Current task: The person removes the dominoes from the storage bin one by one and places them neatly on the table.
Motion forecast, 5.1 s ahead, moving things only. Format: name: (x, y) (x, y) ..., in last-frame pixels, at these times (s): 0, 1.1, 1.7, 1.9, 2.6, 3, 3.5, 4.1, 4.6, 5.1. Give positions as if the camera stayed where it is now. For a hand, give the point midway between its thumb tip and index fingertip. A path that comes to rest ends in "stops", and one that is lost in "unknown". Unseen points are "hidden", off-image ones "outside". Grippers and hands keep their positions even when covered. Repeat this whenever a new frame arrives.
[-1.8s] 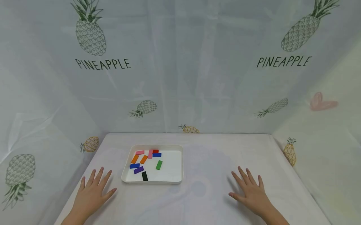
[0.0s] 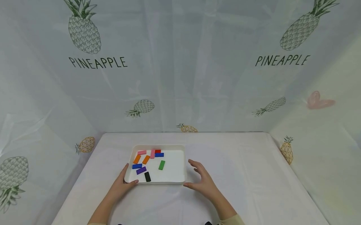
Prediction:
white plastic tray: (156, 164) (170, 167) stops
green domino: (162, 165) (162, 165) (162, 165) (172, 162) (171, 165) (174, 168) (184, 161) (202, 155) (203, 160) (205, 161)
left hand: (131, 174) (145, 176) stops
right hand: (187, 175) (177, 169) (175, 170) (175, 170) (175, 171) (177, 172) (187, 165) (205, 159) (207, 164) (207, 165)

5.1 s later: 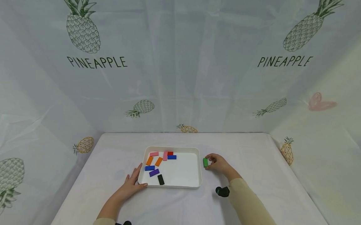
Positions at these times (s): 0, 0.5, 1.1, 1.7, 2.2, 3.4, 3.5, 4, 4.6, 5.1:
black domino: (161, 179) (161, 179) (161, 179) (161, 179) (161, 179) (161, 179) (161, 179) (161, 180) (161, 179) (166, 174)
right hand: (207, 166) (207, 167) (208, 165) (192, 160) (174, 169) (162, 182) (162, 182) (161, 183) (162, 181) (166, 177)

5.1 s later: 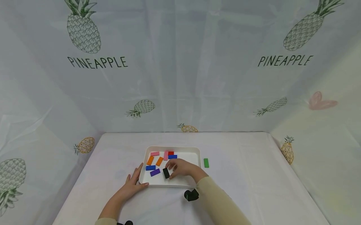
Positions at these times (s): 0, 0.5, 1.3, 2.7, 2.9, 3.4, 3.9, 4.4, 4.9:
black domino: (166, 173) (176, 167) (199, 159) (212, 163) stops
right hand: (167, 177) (177, 171) (201, 161) (215, 166) (215, 167) (215, 166) (215, 166) (214, 162) (197, 156)

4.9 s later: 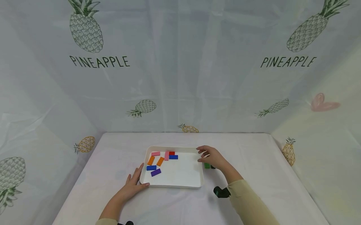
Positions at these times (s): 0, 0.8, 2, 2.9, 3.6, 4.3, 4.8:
pink domino: (167, 155) (167, 155) (166, 156) (168, 156) (172, 154) (190, 154) (207, 159)
right hand: (198, 156) (174, 160) (167, 159) (169, 159) (173, 156) (192, 157) (210, 161)

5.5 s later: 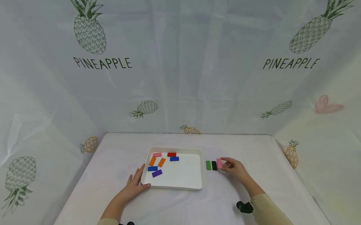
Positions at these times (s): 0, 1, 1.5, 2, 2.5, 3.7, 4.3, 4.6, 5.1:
right hand: (223, 167) (224, 169) (224, 169) (224, 169) (224, 168) (187, 161) (173, 164) (167, 165) (163, 166)

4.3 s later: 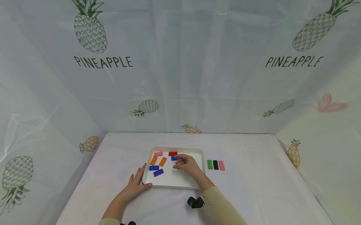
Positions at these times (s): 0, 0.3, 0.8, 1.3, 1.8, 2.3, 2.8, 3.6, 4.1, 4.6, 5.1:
orange domino: (163, 161) (163, 161) (163, 161) (163, 161) (163, 161) (163, 162) (162, 162) (162, 166) (170, 163) (188, 157) (202, 157)
right hand: (174, 164) (168, 164) (164, 165) (164, 166) (164, 166) (163, 166) (163, 166) (163, 169) (171, 166) (189, 160) (204, 159)

